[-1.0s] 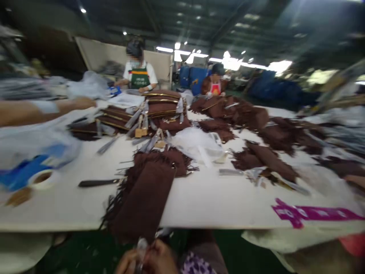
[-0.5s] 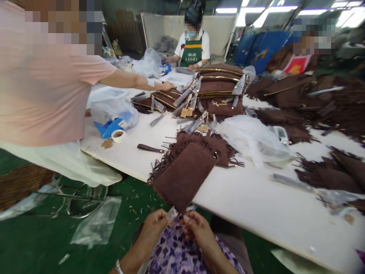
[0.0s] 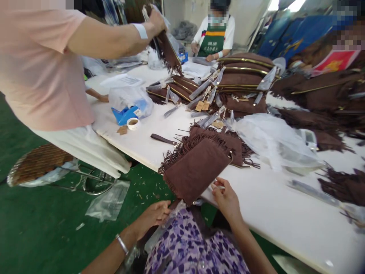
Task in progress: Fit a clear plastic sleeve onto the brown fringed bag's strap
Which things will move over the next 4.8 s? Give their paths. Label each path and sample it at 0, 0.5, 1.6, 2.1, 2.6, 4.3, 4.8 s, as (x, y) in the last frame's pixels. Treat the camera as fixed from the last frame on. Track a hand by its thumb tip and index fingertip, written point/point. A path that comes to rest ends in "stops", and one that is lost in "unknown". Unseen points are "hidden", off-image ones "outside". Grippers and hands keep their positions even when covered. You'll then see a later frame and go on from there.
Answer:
brown fringed bag: (195, 169) (193, 169) (195, 171) (195, 168) (195, 167) hidden (205, 171)
long clear plastic sleeve: (163, 227) (160, 226) (158, 239) (154, 247) (156, 242) hidden hidden
left hand: (169, 206)/(173, 205) (168, 223)/(170, 228) (172, 217)/(176, 224) (175, 221)/(178, 217) (172, 219)/(174, 216) unknown
right hand: (215, 185)/(217, 180) (197, 180)/(199, 168) (188, 198)/(183, 187) (171, 207)/(171, 208) (167, 205)/(167, 205) (295, 273)/(284, 270) (248, 257)/(247, 258)

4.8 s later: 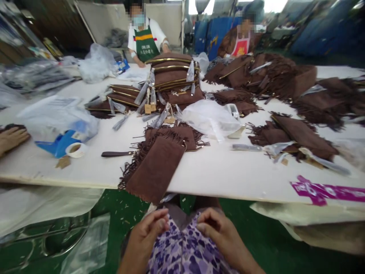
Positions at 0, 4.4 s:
brown fringed bag with wrist strap: (178, 136) (169, 161)
left hand: (164, 219)/(167, 213) (122, 192)/(122, 183)
right hand: (201, 225)/(202, 226) (180, 175)/(173, 173)

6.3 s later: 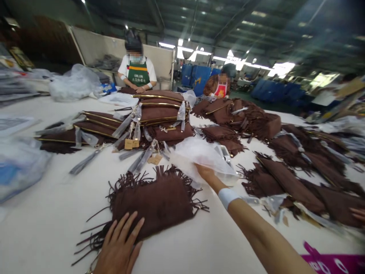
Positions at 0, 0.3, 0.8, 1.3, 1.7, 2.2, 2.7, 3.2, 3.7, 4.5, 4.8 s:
small clear plastic sleeve: hidden hidden hidden (213, 179) (218, 179) (212, 200) (183, 251) outside outside outside outside
left hand: (138, 241)/(144, 220) (140, 242)/(145, 220) (176, 203)/(179, 194) (206, 184)/(207, 172) (208, 184)/(204, 170) (212, 199)/(207, 197) (178, 257)/(173, 257) outside outside outside outside

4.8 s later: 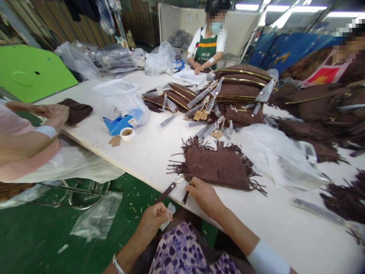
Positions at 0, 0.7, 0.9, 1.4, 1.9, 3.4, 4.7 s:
left hand: (173, 213)/(169, 218) (171, 210)/(174, 210) (171, 210)/(172, 211) (171, 207)/(171, 214) (166, 205)/(165, 211) (167, 197)/(170, 203) (165, 204)/(167, 207)
right hand: (191, 193)/(188, 192) (178, 213)/(177, 212) (177, 212)/(177, 215) (180, 214)/(178, 222) (188, 193)/(183, 191) (180, 197)/(173, 190) (180, 194)/(179, 197)

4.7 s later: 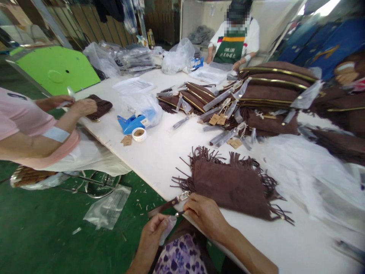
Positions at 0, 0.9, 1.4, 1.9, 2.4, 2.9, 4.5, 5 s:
brown fringed bag with wrist strap: (229, 187) (228, 187) (229, 187) (229, 189) (228, 194) (216, 201) stops
small clear plastic sleeve: (168, 229) (176, 226) (181, 225) (183, 232) (181, 243) (175, 250) (182, 241) (184, 251)
left hand: (169, 219)/(171, 221) (178, 218)/(179, 220) (187, 220)/(184, 220) (190, 224)/(187, 228) (185, 234)/(181, 239) (175, 237)/(179, 235) (189, 237)/(188, 236) (188, 226)/(189, 223)
right hand: (187, 210)/(185, 213) (187, 213)/(189, 216) (193, 214)/(193, 217) (192, 225)/(191, 224) (200, 228)/(194, 227) (185, 242)/(180, 235) (194, 242)/(187, 233) (190, 232)/(187, 241)

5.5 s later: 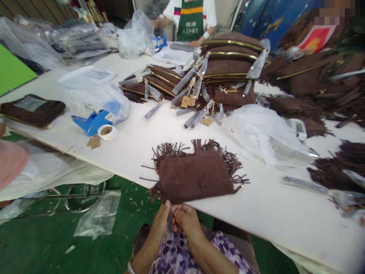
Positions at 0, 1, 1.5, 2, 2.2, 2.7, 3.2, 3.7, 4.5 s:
left hand: (170, 201)/(173, 208) (168, 207)/(168, 205) (170, 210)/(169, 210) (171, 211)/(170, 210) (170, 210)/(170, 208) (170, 209)/(172, 206) stops
right hand: (172, 205)/(172, 211) (175, 210)/(171, 211) (177, 211)/(172, 211) (178, 209)/(173, 212) (176, 209)/(173, 211) (176, 207)/(173, 209) (181, 234)/(180, 215) (176, 215)/(175, 219) (180, 212)/(176, 213)

